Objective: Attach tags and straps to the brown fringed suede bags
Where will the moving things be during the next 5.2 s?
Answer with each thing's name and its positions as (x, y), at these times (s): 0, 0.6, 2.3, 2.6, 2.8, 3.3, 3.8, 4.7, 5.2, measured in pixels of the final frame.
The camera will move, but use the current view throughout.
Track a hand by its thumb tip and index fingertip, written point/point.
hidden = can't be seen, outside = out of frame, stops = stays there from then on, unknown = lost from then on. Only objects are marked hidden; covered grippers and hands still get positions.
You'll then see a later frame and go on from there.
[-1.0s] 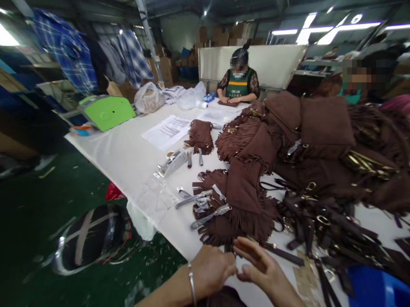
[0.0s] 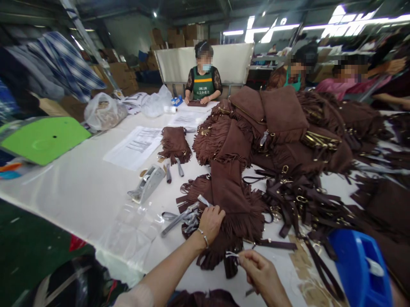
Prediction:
kraft paper tag with string: (242, 260) (235, 229) hidden (220, 238) (234, 221) (223, 215) (219, 217) (221, 221) (218, 223)
left hand: (219, 218)/(224, 216) (210, 225)/(211, 220) unknown
right hand: (239, 254)/(238, 262) (231, 225)/(230, 231) unknown

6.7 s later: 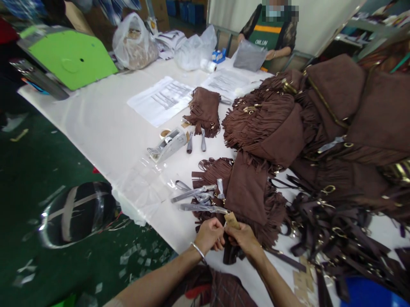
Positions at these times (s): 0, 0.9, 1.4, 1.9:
left hand: (226, 230)/(223, 231) (220, 209)/(218, 213) (228, 230)/(236, 214) (218, 248)/(234, 213)
right hand: (224, 227)/(228, 230) (234, 219)/(234, 223) (229, 218)/(225, 221) (225, 227)/(217, 212)

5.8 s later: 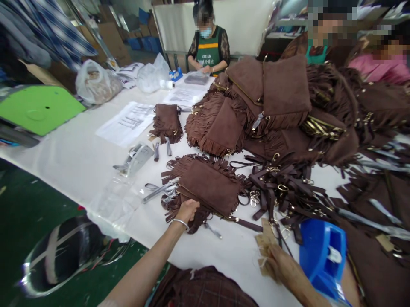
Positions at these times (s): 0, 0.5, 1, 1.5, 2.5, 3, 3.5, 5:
brown fringed suede bag: (208, 183) (208, 181) (207, 179) (177, 174) (191, 184) stops
kraft paper tag with string: hidden hidden (271, 262) (270, 266) (212, 258) (176, 253) (180, 257) (216, 226)
left hand: (199, 203)/(198, 208) (210, 204)/(215, 198) (210, 195)/(212, 195) (181, 151)/(182, 144) (196, 239)/(196, 244) (190, 225)/(192, 230) (194, 228)/(192, 230) (217, 223)/(213, 232)
right hand: (269, 257)/(269, 258) (273, 257)/(269, 251) (278, 261)/(275, 256) (277, 267)/(275, 265) (213, 270)/(213, 254) (209, 260)/(208, 259) (185, 248)/(180, 244) (216, 227)/(217, 235)

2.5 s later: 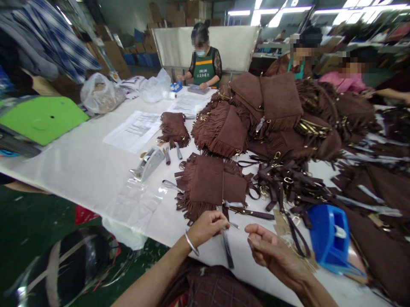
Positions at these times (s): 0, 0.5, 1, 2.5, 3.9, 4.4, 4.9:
kraft paper tag with string: (242, 241) (212, 238) (213, 242) (238, 215) (210, 229) (216, 222) (209, 222)
left hand: (229, 222)/(228, 228) (222, 211)/(221, 218) (223, 215)/(219, 220) (239, 212)/(236, 221) (190, 210)/(189, 215) (186, 216)/(182, 215) (184, 211)/(183, 219)
right hand: (253, 239)/(247, 232) (244, 237)/(240, 240) (216, 234)/(211, 232) (239, 216)/(240, 223) (216, 227)/(218, 232) (206, 211)/(208, 216) (193, 210)/(194, 215)

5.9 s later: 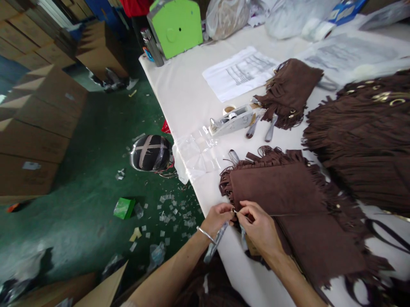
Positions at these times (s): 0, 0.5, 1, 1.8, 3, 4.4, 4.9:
kraft paper tag with string: (252, 247) hidden hidden (251, 250) (252, 252) (238, 211) (226, 216)
left hand: (237, 215)/(235, 210) (237, 217)/(237, 211) (230, 210)/(236, 216) (237, 223)/(237, 219) (236, 223)/(239, 225) (220, 217)/(223, 221) (220, 206)/(218, 209)
right hand: (243, 213)/(241, 217) (238, 215)/(236, 220) (237, 216)/(236, 221) (243, 218)/(241, 222) (241, 219)/(239, 225) (248, 217)/(244, 210) (230, 215)/(231, 218)

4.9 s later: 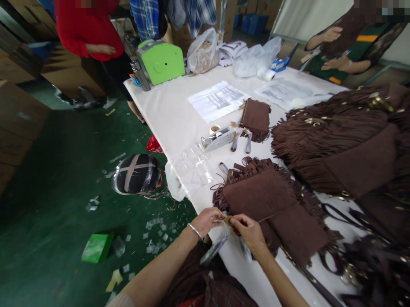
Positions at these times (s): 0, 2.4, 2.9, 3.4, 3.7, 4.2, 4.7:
brown fringed suede bag: (258, 193) outside hidden hidden hidden hidden hidden
brown fringed suede bag: (301, 230) (301, 230) (301, 230) (301, 230) (301, 230) (302, 215) (294, 208)
kraft paper tag with string: (228, 221) outside hidden hidden hidden hidden hidden
brown wrist strap with clasp: (317, 286) (317, 286) (317, 286) (317, 286) (317, 286) (290, 285) (246, 259)
right hand: (231, 219)/(231, 223) outside unknown

